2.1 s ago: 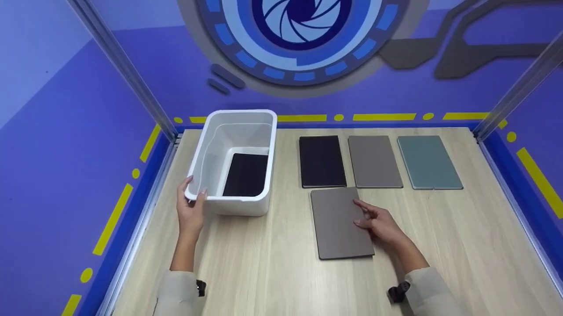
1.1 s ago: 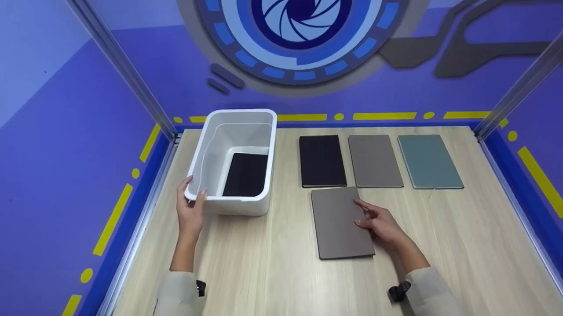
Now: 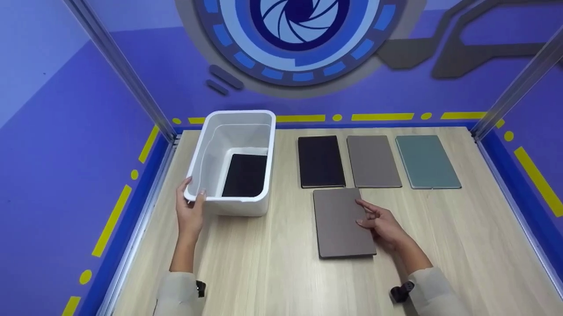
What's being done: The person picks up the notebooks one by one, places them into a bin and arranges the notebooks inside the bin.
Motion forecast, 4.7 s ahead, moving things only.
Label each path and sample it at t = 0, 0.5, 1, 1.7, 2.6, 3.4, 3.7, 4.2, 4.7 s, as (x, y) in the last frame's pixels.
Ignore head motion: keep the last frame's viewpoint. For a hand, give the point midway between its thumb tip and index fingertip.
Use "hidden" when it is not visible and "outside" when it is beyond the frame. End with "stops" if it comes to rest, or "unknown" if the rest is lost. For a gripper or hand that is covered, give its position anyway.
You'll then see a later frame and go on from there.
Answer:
gray-brown notebook: (343, 222) (348, 217) (349, 208) (345, 192) (334, 181) (319, 174) (313, 172) (294, 160) (270, 145)
right hand: (360, 214) (367, 211) (369, 201) (366, 186) (356, 176) (342, 168) (335, 165) (318, 154) (295, 142)

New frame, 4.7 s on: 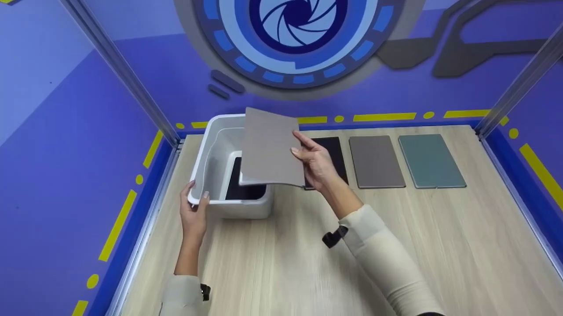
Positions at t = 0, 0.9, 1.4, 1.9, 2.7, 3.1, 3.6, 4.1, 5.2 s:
gray-brown notebook: (272, 147) (237, 140) (229, 146) (227, 147) (243, 175) stops
right hand: (297, 144) (261, 137) (254, 140) (250, 143) (255, 145) (259, 149) (272, 150) (306, 151) (413, 175)

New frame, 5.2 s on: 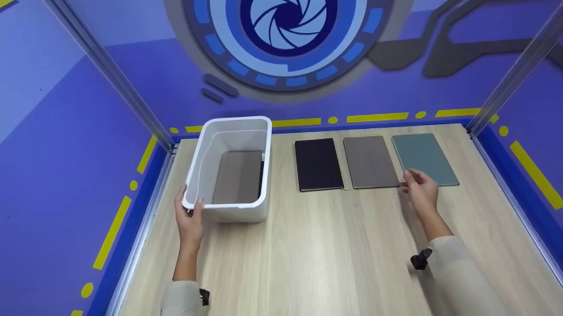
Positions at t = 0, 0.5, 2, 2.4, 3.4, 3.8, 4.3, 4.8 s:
right hand: (407, 173) (436, 183) (441, 173) (440, 174) (440, 172) (442, 172) (442, 174) (442, 180)

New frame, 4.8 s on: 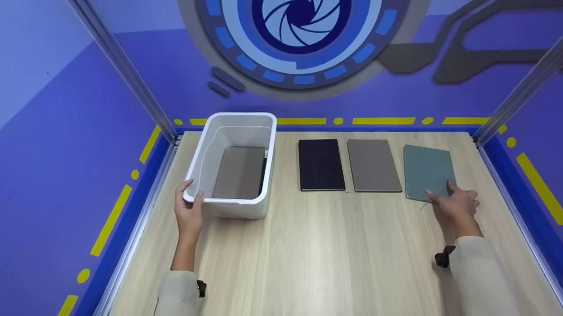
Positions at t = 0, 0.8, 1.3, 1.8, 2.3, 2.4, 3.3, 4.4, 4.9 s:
teal green notebook: (429, 174) (430, 177) (429, 180) (426, 184) (427, 187) (426, 189) (425, 191) (424, 196) (424, 197)
right hand: (445, 188) (444, 192) (443, 196) (440, 200) (440, 203) (439, 204) (438, 207) (435, 214) (435, 213)

